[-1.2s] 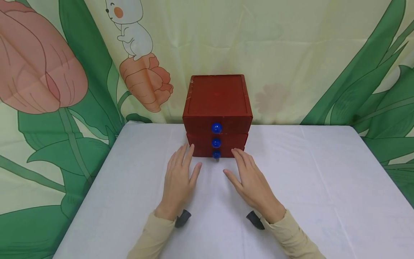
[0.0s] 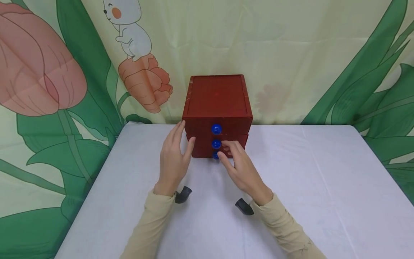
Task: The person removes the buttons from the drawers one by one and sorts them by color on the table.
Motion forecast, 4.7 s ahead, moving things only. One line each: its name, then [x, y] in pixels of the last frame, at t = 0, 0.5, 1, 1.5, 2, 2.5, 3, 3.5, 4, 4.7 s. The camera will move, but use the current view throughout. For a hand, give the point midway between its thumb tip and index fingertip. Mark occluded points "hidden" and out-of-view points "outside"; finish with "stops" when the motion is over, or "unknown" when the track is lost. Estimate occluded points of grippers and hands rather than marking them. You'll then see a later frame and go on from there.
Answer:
left hand: [191, 130] [190, 124] [189, 115] [187, 109] stops
right hand: [222, 149] [221, 143] [220, 139] [216, 138] [216, 135] [215, 135] [215, 137] [215, 139] [215, 144] [215, 149]

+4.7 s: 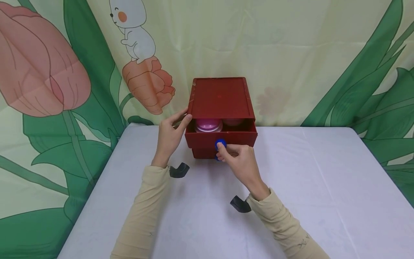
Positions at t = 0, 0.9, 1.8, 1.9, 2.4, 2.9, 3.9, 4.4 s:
red drawer with blue knob: [221, 135] [221, 139] [223, 143] [223, 144] [223, 146] stops
right hand: [218, 150] [219, 158] [220, 166] [220, 167] [221, 172] [221, 176] [227, 175] [234, 168]

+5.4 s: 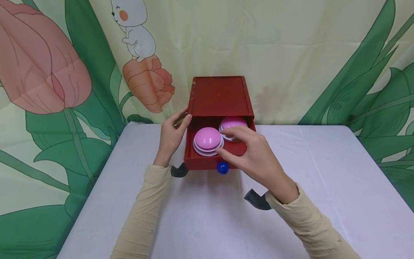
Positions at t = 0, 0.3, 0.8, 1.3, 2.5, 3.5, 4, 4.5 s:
pink button with white base: [208, 141] [208, 141] [208, 141] [208, 139] [213, 135] [235, 128] [250, 124] [266, 124]
right hand: [221, 144] [216, 140] [210, 137] [206, 138] [211, 136] [234, 128] [252, 123] [268, 123]

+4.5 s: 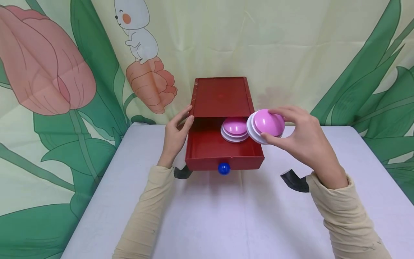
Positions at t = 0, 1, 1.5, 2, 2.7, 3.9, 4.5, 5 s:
pink button with white base: [265, 126] [279, 136] [282, 141] [282, 145] [283, 149] [279, 154] stops
right hand: [268, 124] [283, 134] [286, 140] [285, 143] [283, 149] [281, 149] [276, 138] [270, 129]

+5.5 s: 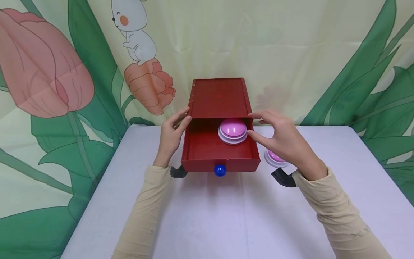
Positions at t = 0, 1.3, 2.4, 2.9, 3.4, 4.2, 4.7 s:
right hand: [251, 126] [232, 133] [232, 134] [232, 136] stops

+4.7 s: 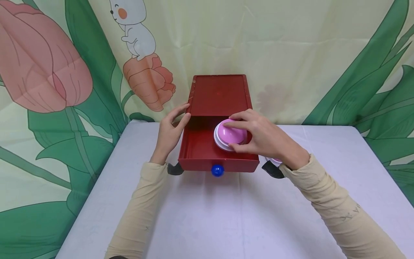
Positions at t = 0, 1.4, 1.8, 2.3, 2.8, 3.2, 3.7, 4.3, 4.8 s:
pink button with white base: [230, 135] [250, 125] [262, 122] [274, 122] [282, 126] [287, 131] [291, 134] [298, 140] [302, 144]
right hand: [229, 137] [252, 127] [264, 124] [277, 125] [285, 128] [289, 132] [294, 135] [300, 140] [303, 144]

